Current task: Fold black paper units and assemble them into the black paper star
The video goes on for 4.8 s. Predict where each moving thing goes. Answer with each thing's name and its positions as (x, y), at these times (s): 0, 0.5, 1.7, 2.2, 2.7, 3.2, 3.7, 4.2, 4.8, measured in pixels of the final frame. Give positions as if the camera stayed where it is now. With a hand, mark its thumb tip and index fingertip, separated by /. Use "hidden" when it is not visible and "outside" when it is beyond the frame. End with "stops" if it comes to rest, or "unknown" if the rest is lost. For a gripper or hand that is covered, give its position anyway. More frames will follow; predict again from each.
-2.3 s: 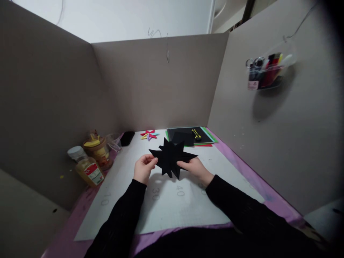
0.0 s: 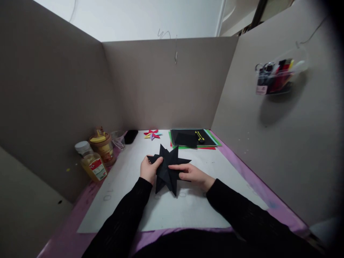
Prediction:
left hand: (163, 157)/(157, 159) (160, 167)/(157, 149) (156, 167)/(159, 159) (154, 164)/(158, 158) (158, 164)/(157, 165) (156, 161)/(154, 163) (160, 161)/(157, 164) stops

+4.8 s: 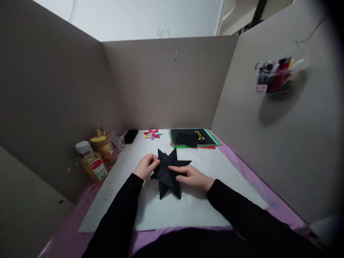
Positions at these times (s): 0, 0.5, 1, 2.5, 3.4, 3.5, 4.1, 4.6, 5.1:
black paper star: (169, 171) (169, 171) (168, 171) (169, 167) (169, 164) (168, 163) (170, 169) (166, 168) (170, 164)
left hand: (159, 160)/(156, 164) (160, 161)/(156, 164) (161, 161)/(156, 163) (158, 162)/(158, 157) (167, 164)/(166, 160) (166, 163)/(164, 159) (168, 169)/(167, 166) (165, 167)/(164, 163) (167, 163)/(167, 159)
right hand: (177, 179)/(168, 167) (177, 180)/(168, 168) (177, 181)/(168, 171) (178, 179)/(170, 168) (179, 178)/(170, 167) (181, 173)/(173, 167) (183, 177)/(179, 175) (177, 171)/(176, 173) (190, 139)/(183, 145)

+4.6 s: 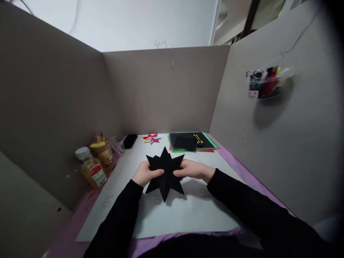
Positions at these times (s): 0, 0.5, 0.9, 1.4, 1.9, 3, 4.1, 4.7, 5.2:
black paper star: (165, 173) (168, 168) (169, 159) (168, 162) (168, 160) (171, 162) stops
right hand: (176, 175)/(175, 177) (188, 143)/(181, 149) (173, 166)/(168, 162) (168, 169)/(168, 167) (167, 172)/(168, 167) (171, 171)/(167, 166) (174, 170)/(168, 167) (173, 176)/(168, 173) (168, 177)/(165, 176)

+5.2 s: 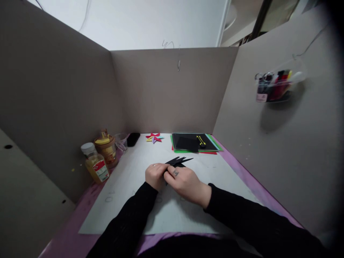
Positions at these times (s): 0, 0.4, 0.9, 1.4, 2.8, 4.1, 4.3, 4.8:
black paper star: (174, 163) (173, 164) (175, 165) (177, 164) (170, 166) (166, 162) (167, 163) (170, 161)
left hand: (167, 169)/(170, 167) (167, 169)/(168, 165) (168, 171)/(170, 166) (170, 170)/(171, 168) (169, 165)/(166, 161) (165, 163)/(161, 159) (167, 164)/(163, 161) (161, 160)/(156, 151)
right hand: (171, 176)/(168, 175) (175, 175)/(169, 169) (175, 175)/(169, 172) (175, 172)/(168, 168) (175, 168)/(174, 172) (189, 174)/(176, 166) (178, 179)/(167, 166) (178, 170)/(170, 163)

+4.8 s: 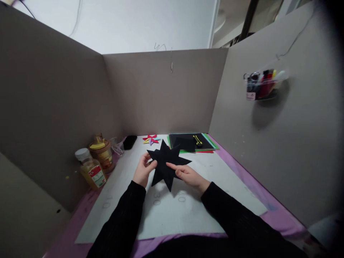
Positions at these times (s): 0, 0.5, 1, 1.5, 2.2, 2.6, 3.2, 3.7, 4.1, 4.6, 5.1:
black paper star: (167, 163) (167, 168) (168, 167) (163, 165) (158, 167) stops
left hand: (157, 162)/(153, 153) (153, 160)/(152, 159) (151, 157)/(149, 151) (144, 158)/(141, 154) (152, 169)/(155, 166) (155, 168)/(157, 165) (159, 172)/(159, 169) (167, 178)/(160, 167) (165, 180)/(159, 165) (165, 182)/(160, 165) (157, 166)/(158, 162)
right hand: (175, 171)/(167, 164) (177, 173)/(168, 168) (178, 171)/(168, 166) (168, 163)/(163, 162) (166, 158)/(166, 161) (164, 171)/(160, 163) (158, 160)/(154, 159) (155, 163)/(152, 157) (161, 173)/(162, 155) (166, 167)/(162, 161) (163, 177)/(158, 167)

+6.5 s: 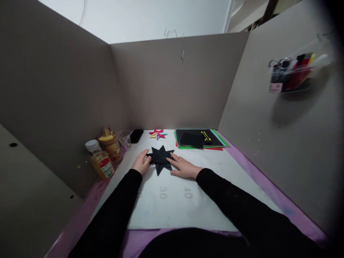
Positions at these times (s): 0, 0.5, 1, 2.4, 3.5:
black paper star: (161, 158) (155, 151) stops
black paper square: (192, 141) (192, 141) (191, 143) (171, 169) (177, 166)
left hand: (151, 158)/(151, 151) (144, 153)/(143, 148) (165, 173)/(168, 172) (163, 168)/(163, 162) (169, 167)/(168, 166)
right hand: (172, 174)/(167, 158) (174, 150)/(176, 142) (196, 149)/(193, 144) (185, 174)/(176, 168) (188, 159)/(189, 161)

